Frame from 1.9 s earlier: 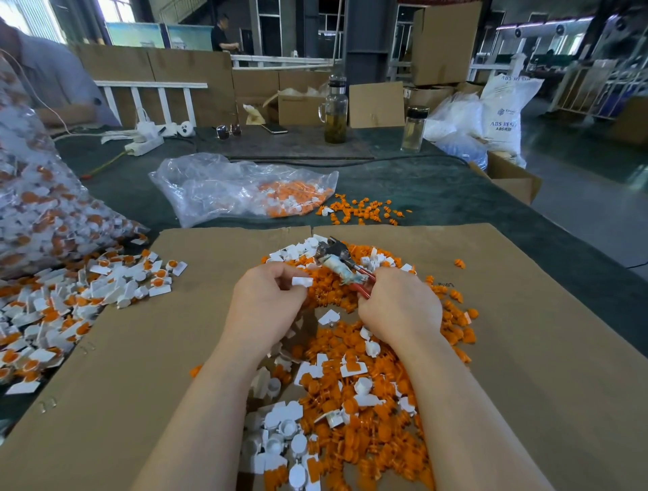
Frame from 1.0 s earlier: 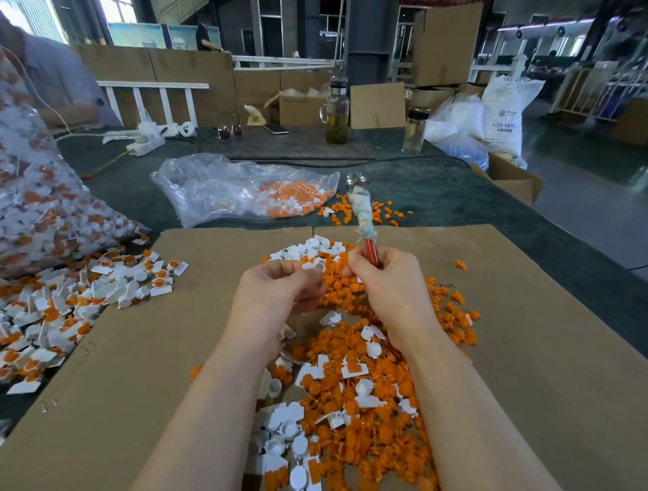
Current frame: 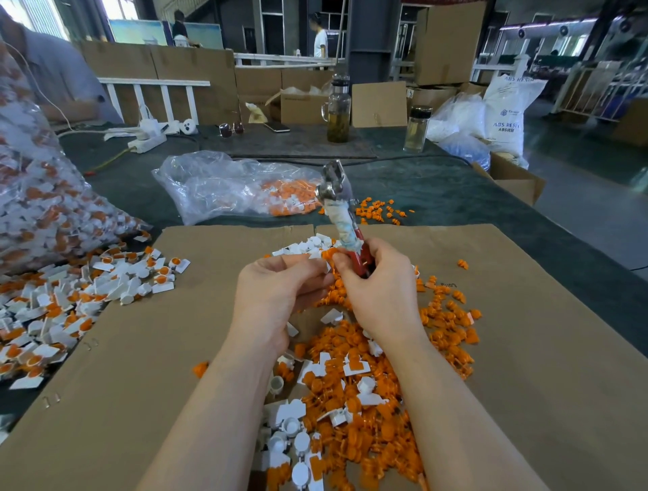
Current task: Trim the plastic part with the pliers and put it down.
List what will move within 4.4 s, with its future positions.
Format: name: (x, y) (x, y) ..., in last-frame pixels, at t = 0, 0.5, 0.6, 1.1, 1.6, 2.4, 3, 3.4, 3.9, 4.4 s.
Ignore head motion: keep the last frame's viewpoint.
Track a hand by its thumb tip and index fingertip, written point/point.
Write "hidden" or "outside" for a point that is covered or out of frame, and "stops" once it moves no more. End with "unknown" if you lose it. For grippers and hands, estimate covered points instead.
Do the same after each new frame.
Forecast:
red-handled pliers with tape wrap: (344, 223) (343, 224) (343, 224) (337, 226) (346, 239) (337, 266) (332, 260) (364, 244) (346, 268) (331, 275)
white plastic cap part: (318, 257) (321, 256) (322, 257) (322, 259) (299, 249) (287, 244) (264, 243) (135, 279) hidden hidden
small orange plastic plug: (330, 254) (331, 254) (332, 255) (331, 256) (306, 246) (294, 241) (264, 238) (136, 275) hidden hidden
left hand: (325, 262)/(322, 263) (325, 262)/(319, 260) (326, 262)/(321, 260) (330, 261)/(324, 263) (302, 251)/(298, 253) (291, 245)/(291, 245) (264, 246)/(264, 244) (142, 287)/(150, 277) (294, 273)/(298, 268) (338, 316)/(340, 303)
right hand: (333, 249)/(340, 246) (333, 254)/(340, 246) (333, 254)/(341, 250) (331, 256)/(337, 256) (348, 290)/(339, 279) (346, 316)/(339, 305) (344, 297)/(337, 296) (368, 267)/(380, 284) (356, 288)/(372, 289) (348, 295)/(356, 292)

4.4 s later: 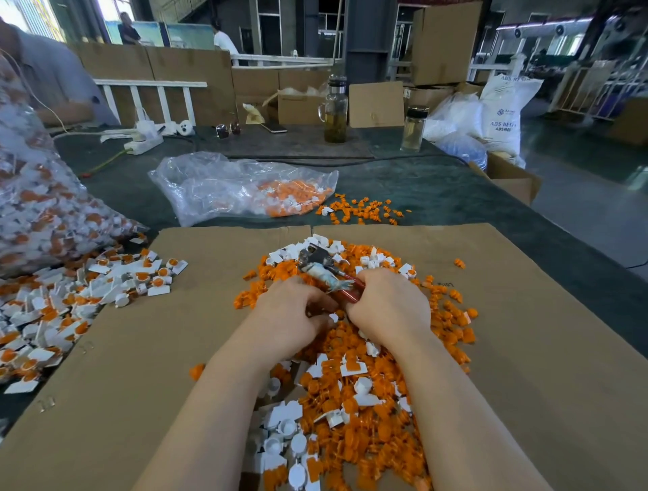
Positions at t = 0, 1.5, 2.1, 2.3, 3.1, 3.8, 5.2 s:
red-handled pliers with tape wrap: (328, 275) (350, 234) (355, 230) (352, 222) (337, 226) (335, 228) (342, 223)
white plastic cap part: (331, 318) (314, 320) (292, 283) (297, 268) (318, 257) (319, 257) (309, 256)
left hand: (334, 316)/(337, 303) (314, 327)/(327, 312) (307, 286)/(307, 281) (310, 267)/(305, 267) (323, 260)/(316, 257) (322, 260)/(319, 261) (315, 255)/(310, 258)
right hand: (345, 296)/(353, 292) (352, 263)/(360, 263) (351, 258)/(358, 262) (341, 255)/(342, 252) (329, 255)/(341, 263) (329, 261)/(330, 254) (328, 260)/(329, 262)

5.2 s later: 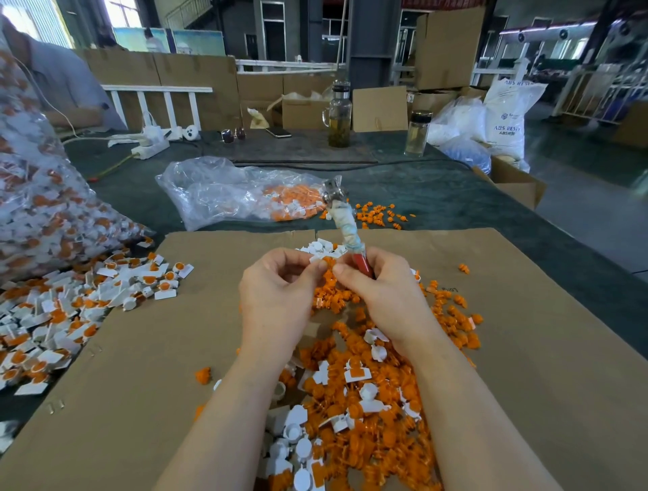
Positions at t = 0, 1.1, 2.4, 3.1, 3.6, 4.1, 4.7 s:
red-handled pliers with tape wrap: (347, 228) (320, 271) (358, 263) (358, 269) (364, 266) (370, 261) (368, 262)
white plastic cap part: (315, 261) (275, 245) (124, 320) stops
small orange plastic plug: (326, 262) (282, 241) hidden hidden hidden hidden hidden
handful of white plastic parts: hidden hidden (277, 351) (279, 350) (317, 337) (353, 334) (331, 314)
left hand: (321, 259)/(316, 262) (282, 249)/(280, 247) (280, 284)/(249, 273) (288, 384)/(298, 331) (338, 386)/(346, 323) (401, 386)/(402, 340) (346, 324)/(348, 310)
right hand: (333, 264)/(334, 267) (333, 313)/(325, 299) (366, 285)/(378, 286) (371, 303)/(377, 304) (373, 298)/(382, 300) stops

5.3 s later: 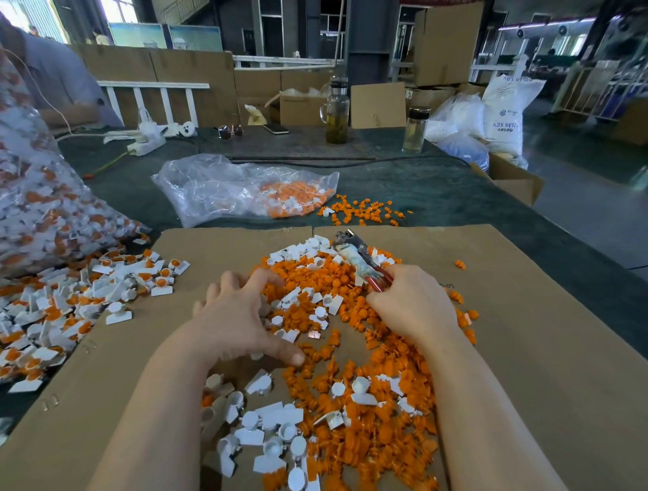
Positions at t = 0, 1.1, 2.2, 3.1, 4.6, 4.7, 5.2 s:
red-handled pliers with tape wrap: (361, 260) (338, 278) (356, 232) (344, 228) (346, 235) (341, 241) (340, 229)
white plastic cap part: hidden hidden (328, 270) (321, 263) (300, 252) (294, 249) (315, 259)
small orange plastic plug: hidden hidden (341, 272) (331, 263) (307, 252) (303, 249) (325, 259)
left hand: (309, 357)/(289, 279) (302, 312)/(290, 276) (329, 269)/(337, 267) (322, 264)/(322, 268) (303, 253)/(302, 257) (299, 252)/(298, 255) (317, 259)/(313, 262)
right hand: (370, 293)/(376, 293) (352, 301)/(361, 300) (344, 275)/(342, 270) (332, 265)/(346, 249) (339, 280)/(339, 272) (336, 288)/(336, 279) (329, 258)/(337, 273)

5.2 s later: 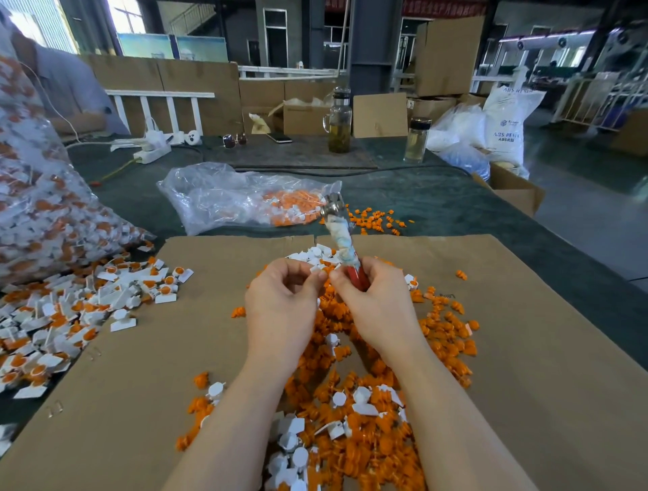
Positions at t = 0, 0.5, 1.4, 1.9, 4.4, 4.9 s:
red-handled pliers with tape wrap: (342, 240) (341, 243) (339, 249) (342, 240) (319, 299) (338, 274)
white plastic cap part: (318, 269) (306, 261) (305, 264) (321, 269) hidden hidden
small orange plastic plug: (327, 269) (314, 262) (312, 265) (330, 269) hidden hidden
left hand: (320, 269)/(315, 272) (307, 264)/(306, 266) (308, 263)/(303, 267) (323, 269)/(318, 273) (208, 251)/(205, 251) (294, 308)/(297, 296)
right hand: (331, 268)/(339, 283) (325, 278)/(329, 285) (326, 279)/(335, 291) (331, 267)/(343, 286) (330, 316)/(336, 308) (337, 297)/(349, 298)

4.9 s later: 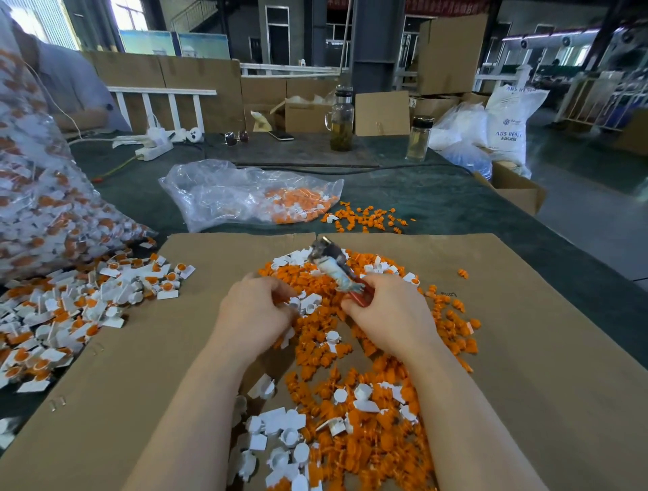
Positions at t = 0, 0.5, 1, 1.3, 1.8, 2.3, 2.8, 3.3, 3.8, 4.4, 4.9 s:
red-handled pliers with tape wrap: (339, 271) (349, 241) (348, 237) (346, 237) (344, 238) (345, 239) (356, 236) (345, 260) (335, 275) (327, 277) (356, 258)
white plastic cap part: (292, 303) (305, 266) (313, 267) (323, 265) (330, 267) (324, 266) (308, 264) (295, 255) (291, 253) (285, 253) (165, 271)
small orange plastic plug: hidden (339, 274) (332, 266) (333, 264) (335, 266) (332, 264) (317, 261) (303, 253) (298, 251) (291, 249) hidden
left hand: (295, 305)/(298, 293) (308, 265)/(305, 255) (323, 273)/(313, 266) (331, 270)/(322, 261) (335, 268)/(337, 261) (331, 263)/(324, 262) (315, 262)/(310, 260) (302, 258)/(298, 253) (298, 255)/(293, 250) (292, 256)/(289, 252) (176, 271)/(177, 260)
right hand: (339, 295)/(350, 295) (339, 272)/(343, 267) (334, 266)/(343, 261) (336, 266)/(342, 259) (339, 267)/(345, 260) (338, 274)/(335, 262) (343, 270)/(340, 268) (343, 303)/(341, 295) (335, 319)/(331, 298) (344, 317)/(333, 322) (358, 285)/(365, 298)

